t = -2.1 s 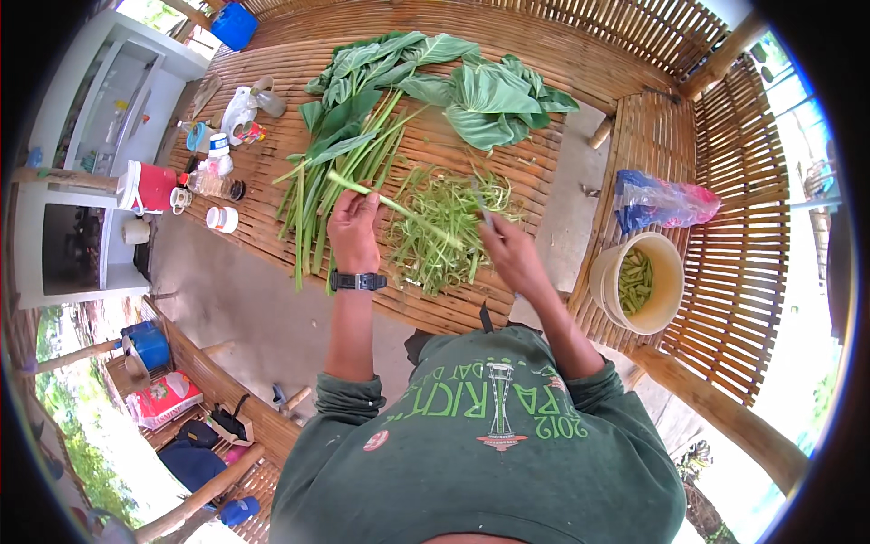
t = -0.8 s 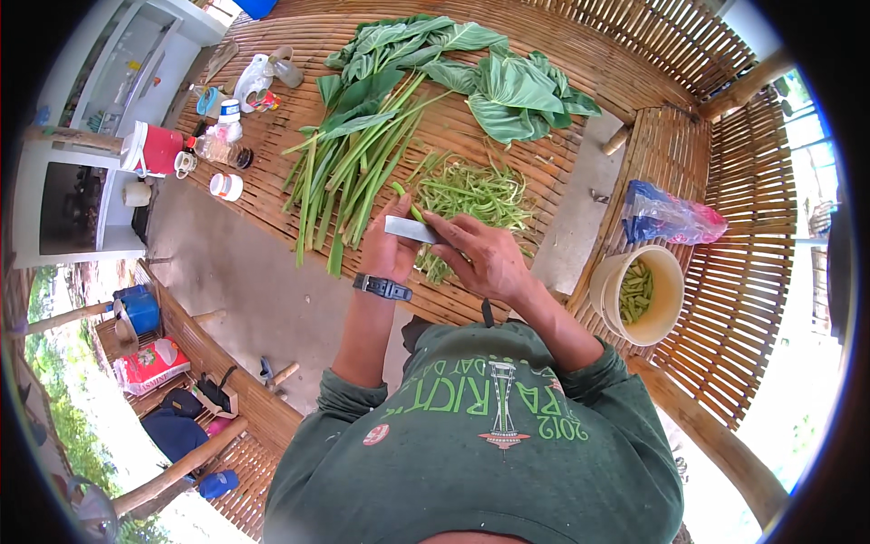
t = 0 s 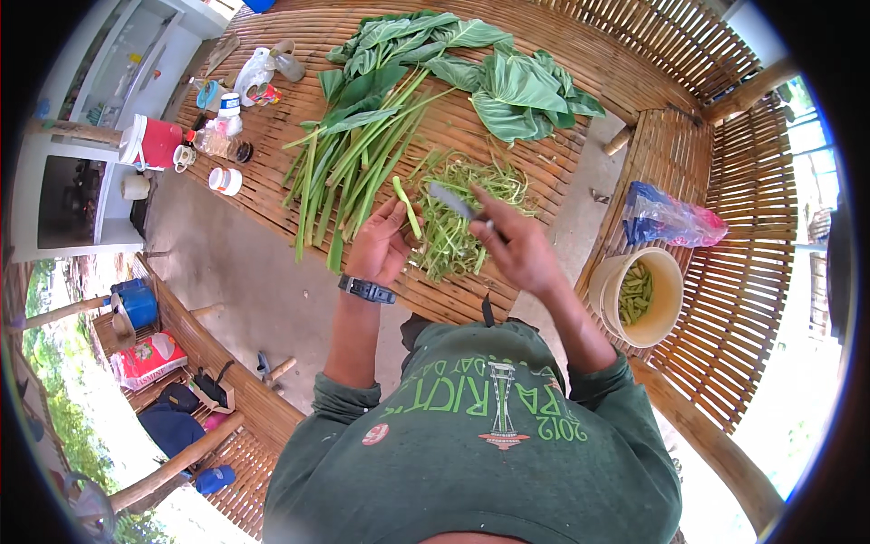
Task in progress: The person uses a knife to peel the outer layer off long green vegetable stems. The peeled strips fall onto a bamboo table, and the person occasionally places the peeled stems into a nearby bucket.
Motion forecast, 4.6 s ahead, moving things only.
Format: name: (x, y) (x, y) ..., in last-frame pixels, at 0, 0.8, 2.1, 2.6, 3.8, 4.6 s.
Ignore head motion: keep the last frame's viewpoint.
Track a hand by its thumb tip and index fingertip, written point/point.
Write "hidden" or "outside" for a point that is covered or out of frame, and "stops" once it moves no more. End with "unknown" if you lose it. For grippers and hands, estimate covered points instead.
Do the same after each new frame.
kitchen knife: (465, 211) (476, 191) (503, 174) (451, 229) (526, 169) (489, 183)
green vegetable stem: (408, 208) (418, 215) (417, 223) (416, 208) (415, 219) (445, 222)
left hand: (395, 207)/(408, 195) (411, 214)/(425, 191) (408, 218)/(418, 197) (402, 205)/(414, 194) (405, 220)/(414, 200) (439, 240)/(436, 240)
right hand: (476, 226)/(478, 184) (490, 207)/(482, 188) (506, 195)/(502, 172) (461, 246)/(462, 199) (525, 184)/(526, 166) (466, 193)/(469, 207)

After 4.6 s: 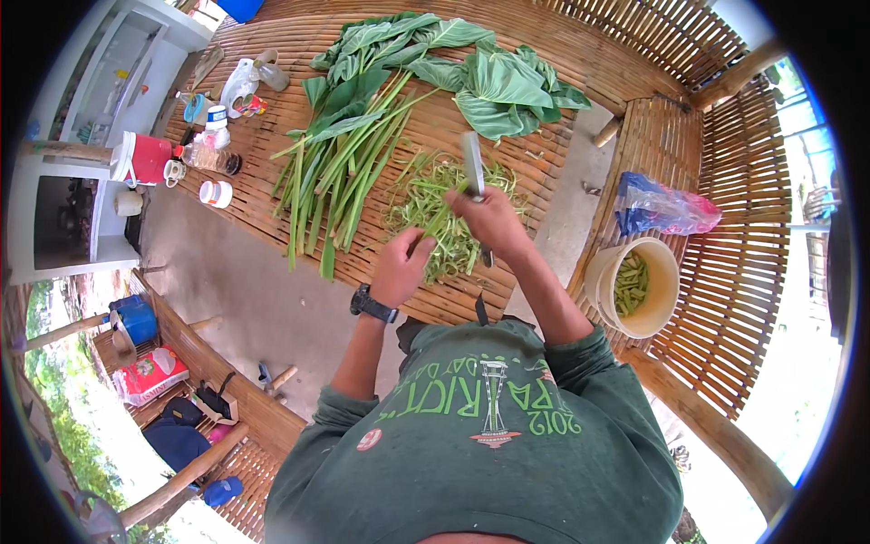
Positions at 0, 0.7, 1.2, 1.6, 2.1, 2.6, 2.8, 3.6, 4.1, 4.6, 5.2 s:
kitchen knife: (476, 184) (485, 202) (503, 205) (499, 235) (535, 253) (562, 266) (550, 258) (540, 257) (534, 253) (537, 251) (526, 236)
green vegetable stem: (434, 224) (443, 229) (439, 240) (475, 252) hidden hidden hidden hidden hidden hidden hidden
pile of green peel strips: (447, 211) (447, 211) (447, 211) (447, 211) (447, 211) (447, 211) (447, 211) (455, 211) (452, 208) (438, 185) (454, 194)
left hand: (428, 242)/(426, 243) (440, 231)/(440, 224) (434, 242)/(434, 233) (467, 249)/(472, 237) (417, 230)/(415, 224) (382, 210)/(373, 201) (437, 224)/(419, 194) (390, 197)/(398, 184) (462, 228)/(460, 201) (381, 140)/(387, 115) (430, 184)/(424, 156)
right hand: (452, 195)/(456, 208) (470, 216)/(482, 192) (474, 217)/(473, 216) (479, 245)/(484, 255) (643, 286)/(651, 291) (556, 270)/(559, 267) (545, 260)/(548, 255) (536, 259)/(539, 254) (532, 258)/(535, 253) (534, 255)/(537, 250) (519, 243)/(525, 232)

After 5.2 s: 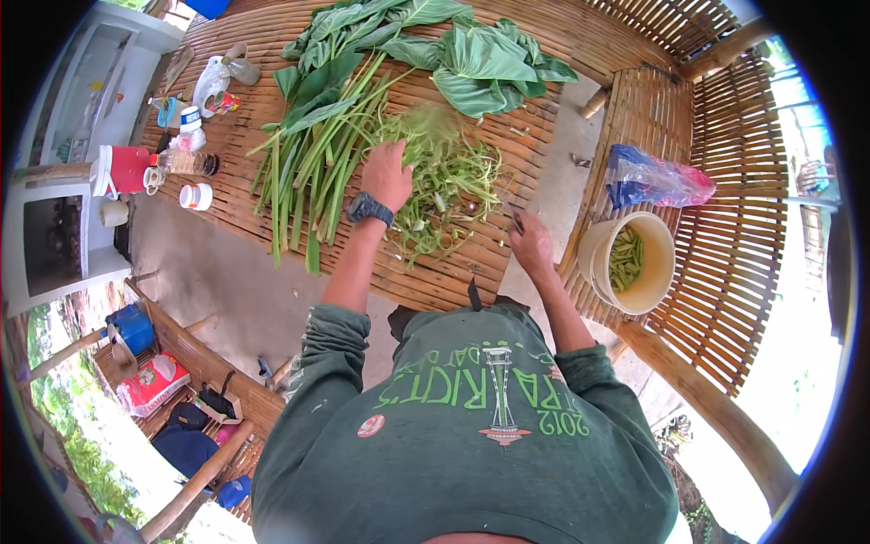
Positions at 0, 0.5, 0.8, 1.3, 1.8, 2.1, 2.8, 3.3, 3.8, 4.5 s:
kitchen knife: (515, 216) (452, 207) (451, 174) (507, 236) (518, 241) (579, 227) (730, 78) (460, 222) outside (460, 164)
long green vegetable stem: hidden hidden hidden hidden hidden (328, 129) (320, 137) (329, 126) (320, 90) (382, 170)
large green leaf: (415, 52) (415, 52) (415, 52) (415, 52) (415, 52) (417, 58) (490, 88) (481, 56) (486, 58) (480, 73)
thin green stem tip: hidden hidden hidden hidden hidden hidden (414, 95) (419, 65) (425, 43) (460, 136)
left hand: (411, 168)/(403, 139) (362, 180)/(352, 165) (331, 167)/(320, 156) (312, 167)/(307, 159) (316, 166)/(309, 159) (305, 177)/(301, 165) (273, 215)/(267, 196) (294, 190)/(289, 175) (272, 154)/(267, 136) (357, 195)/(351, 187)
right hand: (508, 223)/(514, 211) (447, 211)/(455, 203) (453, 187)/(461, 164) (509, 248)/(513, 242) (519, 249)/(523, 241) (571, 234)/(577, 230) (770, 66)/(686, 41) (465, 245)/(468, 247) outside (466, 192)/(466, 191)

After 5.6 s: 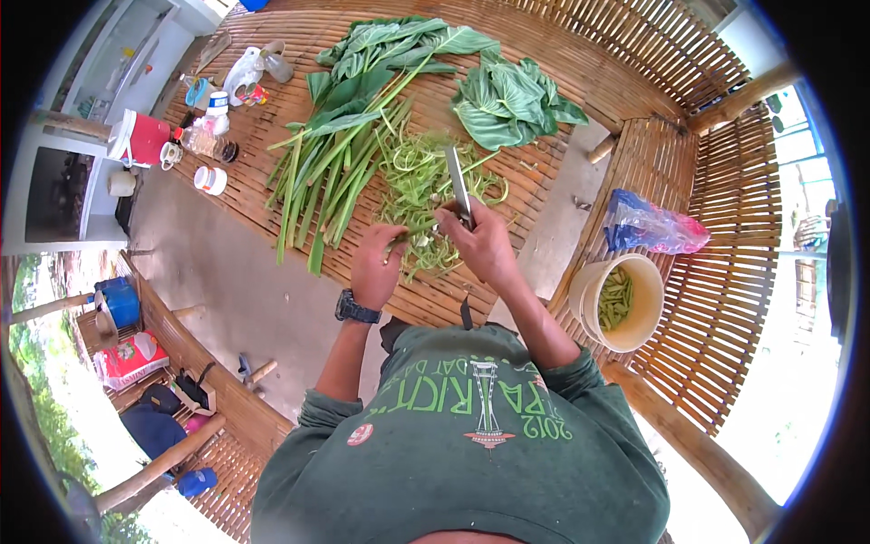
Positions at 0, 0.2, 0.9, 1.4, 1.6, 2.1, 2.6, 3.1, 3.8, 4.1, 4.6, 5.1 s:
kitchen knife: (461, 193) (455, 201) (431, 228) (422, 230) (432, 217) (522, 210) (431, 222) (405, 234) (460, 203) (404, 247) (430, 206) (525, 215)
long green vegetable stem: (415, 230) (414, 234) (406, 224) (398, 226) (398, 221) (290, 202) (380, 197) (389, 203) (358, 197) (383, 201) (392, 212) (330, 195)
left hand: (402, 244)/(401, 229) (397, 248)/(395, 229) (409, 225)/(408, 207) (402, 225)/(406, 206) (407, 225)/(407, 206) (264, 215)/(256, 197) (378, 217)/(372, 200) (387, 224)/(383, 208) (359, 208)/(349, 192) (384, 218)/(379, 196) (384, 219)/(379, 206) (281, 201)/(284, 196)
right hand: (440, 215)/(446, 211) (442, 222)/(449, 218) (438, 248)/(438, 208) (432, 249)/(425, 211) (446, 229)/(427, 231) (520, 209)/(511, 225) (443, 241)/(443, 201) (422, 246)/(413, 216) (469, 223)/(473, 197) (409, 263)/(406, 207) (446, 215)/(424, 231) (522, 213)/(517, 232)

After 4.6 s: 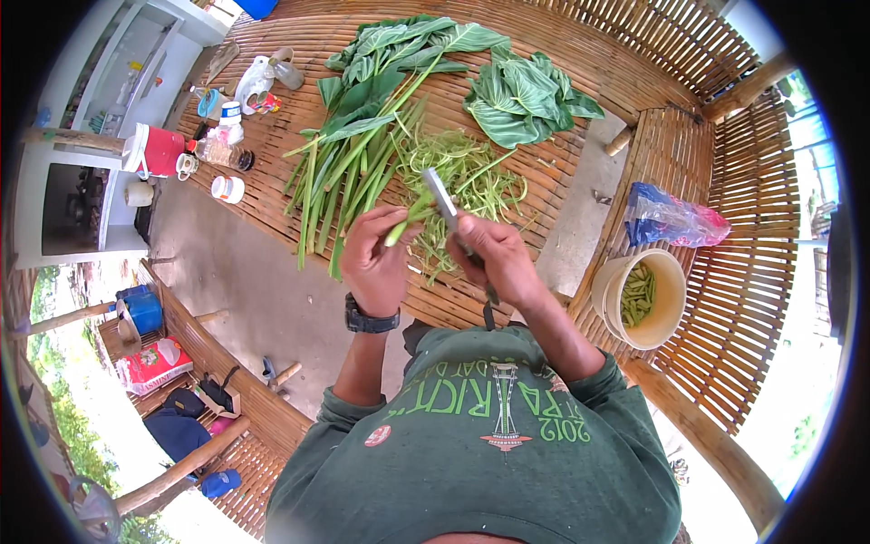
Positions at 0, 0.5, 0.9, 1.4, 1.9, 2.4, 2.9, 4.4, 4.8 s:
kitchen knife: (449, 211) (546, 215) (476, 203) (427, 259) (443, 218) (447, 230) (425, 249) (430, 252) (571, 152)
long green vegetable stem: (411, 218) (347, 201) (384, 199) (410, 194) (421, 202) (408, 205) (407, 199) (421, 201) (418, 223)
left hand: (403, 225)/(397, 212) (298, 210)/(301, 203) (362, 190)/(368, 185) (398, 191)/(418, 185) (411, 199)/(431, 194) (399, 203)/(411, 195) (401, 200)/(415, 192) (410, 204)/(417, 208) (405, 217)/(415, 220)
right hand: (465, 220)/(443, 236) (542, 213)/(538, 232) (454, 220)/(450, 210) (432, 273)/(430, 231) (464, 226)/(455, 206) (460, 242)/(463, 204) (439, 259)/(432, 233) (445, 261)/(436, 237) (567, 162)/(557, 162)

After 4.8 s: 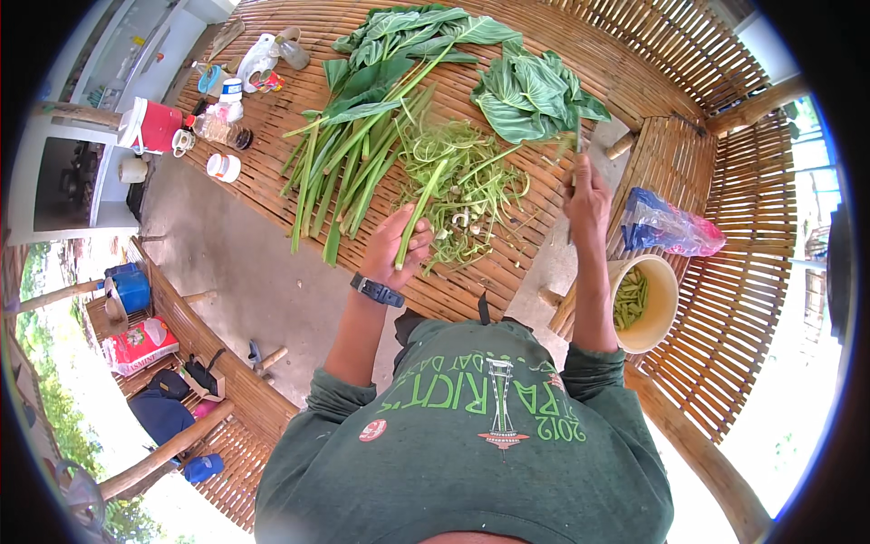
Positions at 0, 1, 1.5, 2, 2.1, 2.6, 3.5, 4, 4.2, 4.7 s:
kitchen knife: (579, 152) (446, 225) (493, 197) (487, 193) (494, 194) (477, 194) (488, 192) (538, 206) (492, 208) (488, 204)
long green vegetable stem: (420, 212) (427, 200) (432, 206) (454, 195) (479, 201) (441, 192) (434, 206) (360, 194) (370, 196) (415, 230)
left hand: (408, 205)/(418, 208) (415, 195)/(426, 194) (424, 203)/(430, 191) (430, 203)/(439, 190) (436, 201)/(450, 192) (450, 210)/(452, 202) (414, 188)/(412, 166) (337, 180)/(332, 160) (351, 182)/(351, 164) (420, 227)/(422, 214)
right hand: (574, 163)/(563, 162) (469, 232)/(462, 207) (472, 204)/(473, 204) (465, 208)/(462, 214) (471, 212)/(466, 216) (464, 208)/(466, 215) (471, 210)/(471, 218) (520, 208)/(519, 211) (493, 220)/(498, 213) (478, 219)/(482, 203)

